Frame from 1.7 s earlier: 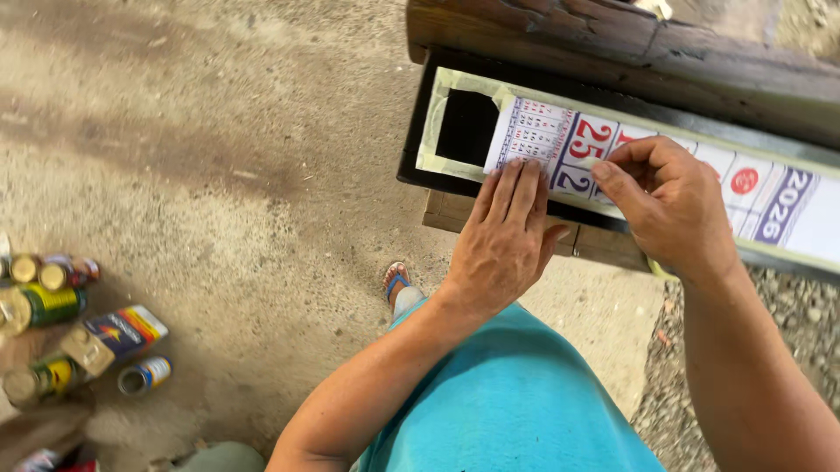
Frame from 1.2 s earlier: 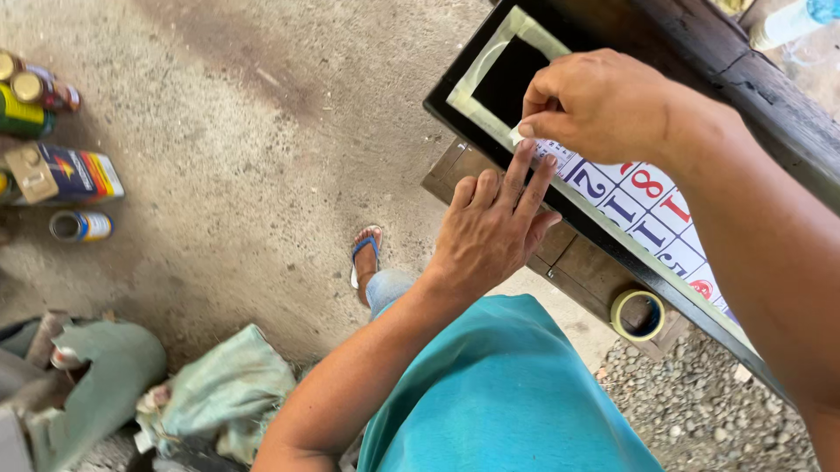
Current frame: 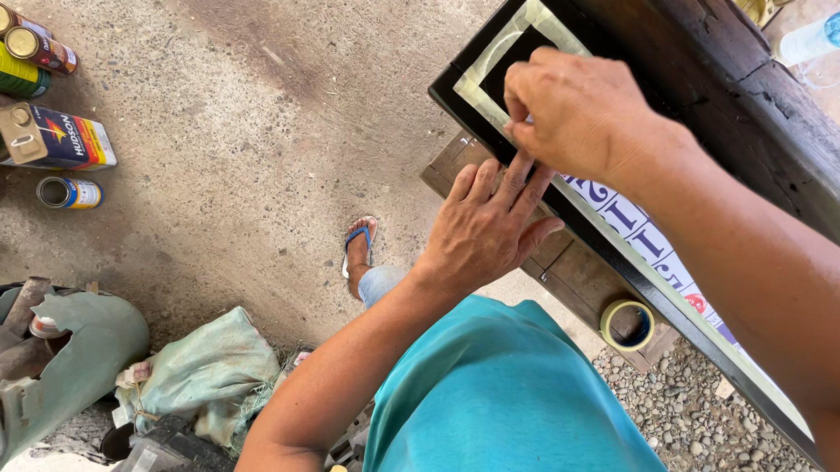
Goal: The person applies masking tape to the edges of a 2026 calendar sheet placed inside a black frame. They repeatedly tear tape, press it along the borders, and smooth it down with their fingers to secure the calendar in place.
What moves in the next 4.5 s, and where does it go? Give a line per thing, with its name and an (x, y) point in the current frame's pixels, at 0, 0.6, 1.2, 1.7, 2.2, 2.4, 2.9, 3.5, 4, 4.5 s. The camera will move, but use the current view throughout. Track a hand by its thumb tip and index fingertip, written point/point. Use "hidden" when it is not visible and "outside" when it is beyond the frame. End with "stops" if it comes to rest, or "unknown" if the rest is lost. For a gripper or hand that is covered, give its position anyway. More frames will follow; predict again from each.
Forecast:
roll of masking tape: (627, 325) (627, 325) (627, 325) (627, 325) (627, 325) (627, 325) (604, 332) (529, 341) (637, 338) (695, 350)
left hand: (559, 223)/(547, 157) (557, 222)/(551, 155) (555, 223)/(546, 159) (512, 177)/(519, 131) (498, 156)/(500, 114) (491, 140)/(485, 104) (471, 282)/(475, 272) (496, 336)/(499, 322) (590, 341)/(592, 321) (642, 341)/(630, 328)
right hand: (513, 126)/(527, 112) (520, 126)/(543, 110) (516, 125)/(532, 113) (523, 106)/(561, 108) (562, 337)/(574, 339) (611, 335)/(636, 322) (589, 336)/(593, 330) (490, 359)/(517, 328) (588, 360)/(611, 325) (659, 390)/(692, 353)

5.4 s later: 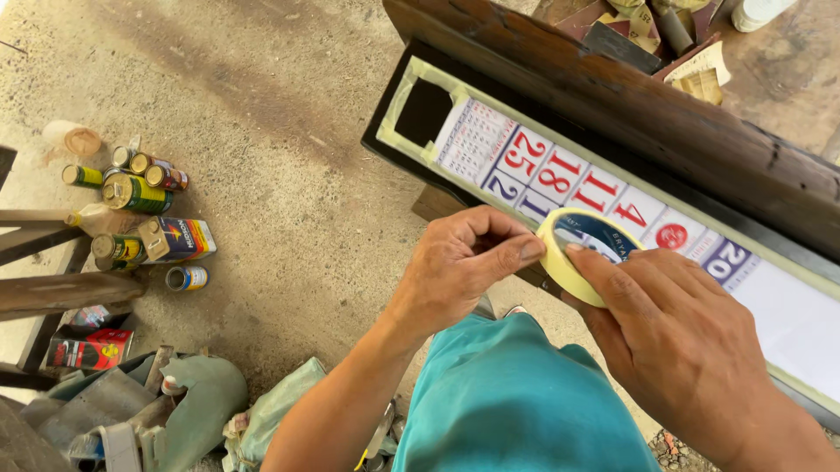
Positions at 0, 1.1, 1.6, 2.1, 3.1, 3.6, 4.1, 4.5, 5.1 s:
roll of masking tape: (591, 256) (615, 241) (597, 212) (598, 215) (587, 205) (579, 197) (572, 190) (569, 186) hidden
left hand: (532, 244)/(531, 245) (429, 120)/(418, 118) (428, 106)/(417, 104) (423, 103)/(415, 101) (425, 98)/(415, 98) (427, 98)/(412, 103) (410, 107)/(406, 81) (447, 133)/(430, 95) (495, 155)/(496, 114)
right hand: (581, 307)/(574, 252) (594, 253)/(554, 213) (588, 224)/(549, 176) (579, 231)/(548, 181) (579, 218)/(544, 166) (568, 216)/(545, 149) (557, 209)/(543, 143) (560, 211)/(543, 144) (550, 210)/(540, 138)

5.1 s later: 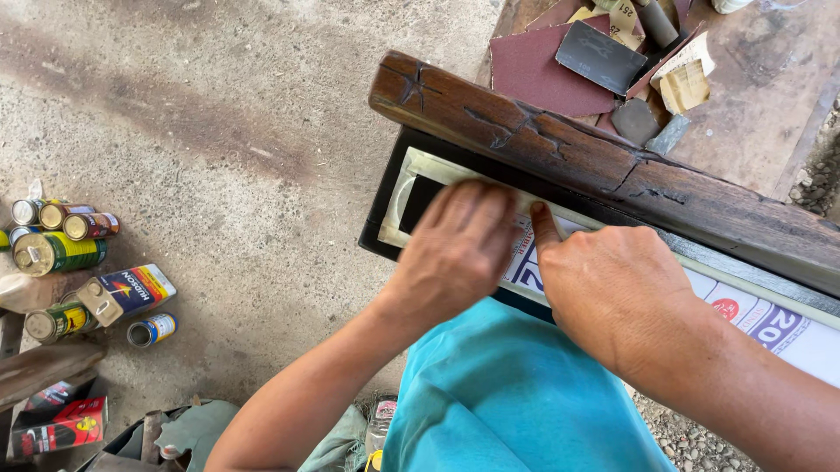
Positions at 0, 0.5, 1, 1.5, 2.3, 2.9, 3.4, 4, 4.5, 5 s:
roll of masking tape: hidden hidden hidden hidden (686, 276) (716, 294) (715, 296) (751, 298) (740, 281) (728, 264)
left hand: (512, 232)/(508, 187) (473, 223)/(455, 179) (438, 190)/(416, 154) (512, 245)/(517, 200) (509, 249)/(511, 206) (504, 250)/(506, 207) (547, 253)/(550, 218) (545, 246)/(569, 213) (580, 241)/(592, 222) (574, 238)/(584, 221)
right hand: (580, 282)/(550, 193) (583, 275)/(548, 191) (579, 275)/(543, 194) (588, 272)/(558, 213) (677, 317)/(618, 264) (666, 306)/(611, 243) (657, 301)/(607, 237) (658, 292)/(607, 218) (649, 273)/(621, 230) (741, 307)/(680, 248)

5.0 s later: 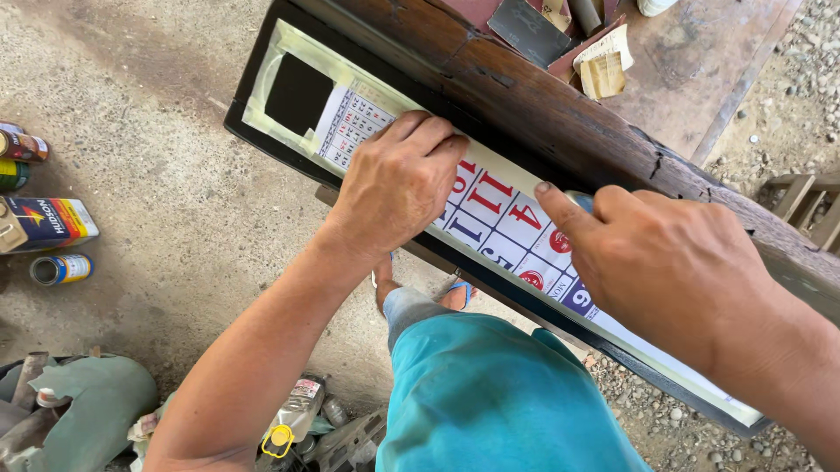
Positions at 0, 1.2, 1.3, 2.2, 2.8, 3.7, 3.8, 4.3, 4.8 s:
roll of masking tape: (584, 206) (686, 270) (685, 269) (609, 231) (609, 227) (660, 269) (662, 269) (703, 296) (745, 324)
left hand: (448, 162)/(459, 145) (497, 209)/(510, 182) (490, 193)/(501, 160) (396, 161)/(418, 130) (500, 199)/(518, 186) (509, 198)/(529, 186) (508, 198)/(530, 186) (503, 203)/(524, 190) (554, 252)/(574, 224)
right hand: (589, 248)/(547, 189) (588, 272)/(547, 194) (588, 275)/(548, 195) (599, 270)/(554, 192) (596, 263)/(548, 188) (668, 302)/(614, 243) (668, 305)/(614, 239) (664, 327)/(608, 245) (652, 316)/(603, 236)

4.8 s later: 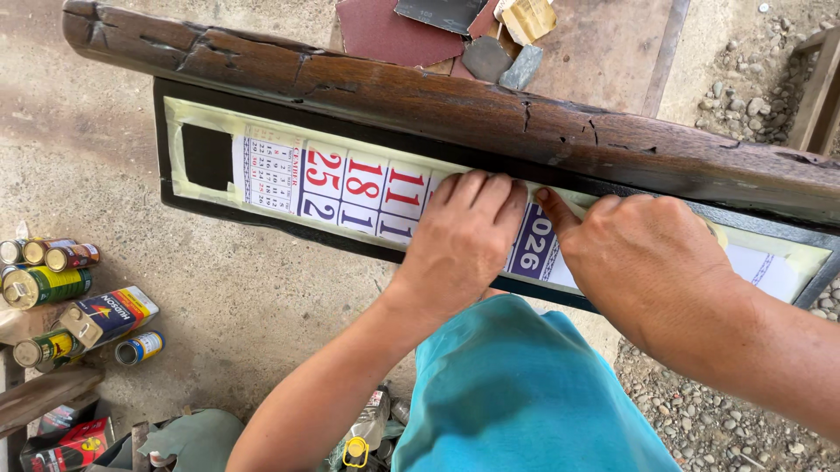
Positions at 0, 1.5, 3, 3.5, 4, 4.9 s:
roll of masking tape: (710, 232) (714, 228) (707, 221) (758, 246) (777, 255) (784, 244)
left hand: (495, 218)/(505, 185) (470, 190)/(480, 173) (513, 209)/(530, 185) (513, 207)/(528, 187) (514, 211)/(528, 188) (522, 202)/(534, 178)
right hand: (615, 251)/(547, 185) (607, 241)/(547, 177) (734, 259)/(645, 212) (702, 274)/(637, 212) (694, 274)/(630, 205) (691, 262)/(618, 193)

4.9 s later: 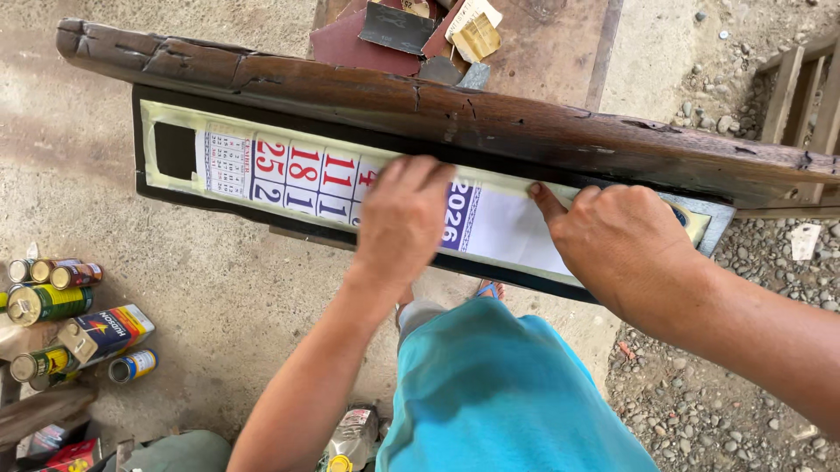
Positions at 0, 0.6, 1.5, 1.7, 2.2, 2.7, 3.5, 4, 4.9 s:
roll of masking tape: (675, 216) (675, 208) (691, 217) (694, 219) (627, 209) (695, 213) (775, 234) (778, 233) (723, 234)
left hand: (450, 189)/(460, 167) (462, 206)/(468, 185) (336, 165)/(346, 142) (443, 205)/(454, 182) (518, 207)/(528, 188) (512, 202)/(523, 187) (518, 209)/(527, 195) (541, 209)/(550, 196) (589, 219)/(597, 204)
right hand: (602, 238)/(538, 181) (598, 235)/(536, 178) (605, 227)/(543, 177) (602, 226)/(542, 173) (615, 234)/(569, 186) (705, 263)/(621, 209) (664, 253)/(604, 199) (663, 244)/(599, 193) (693, 236)/(742, 261)

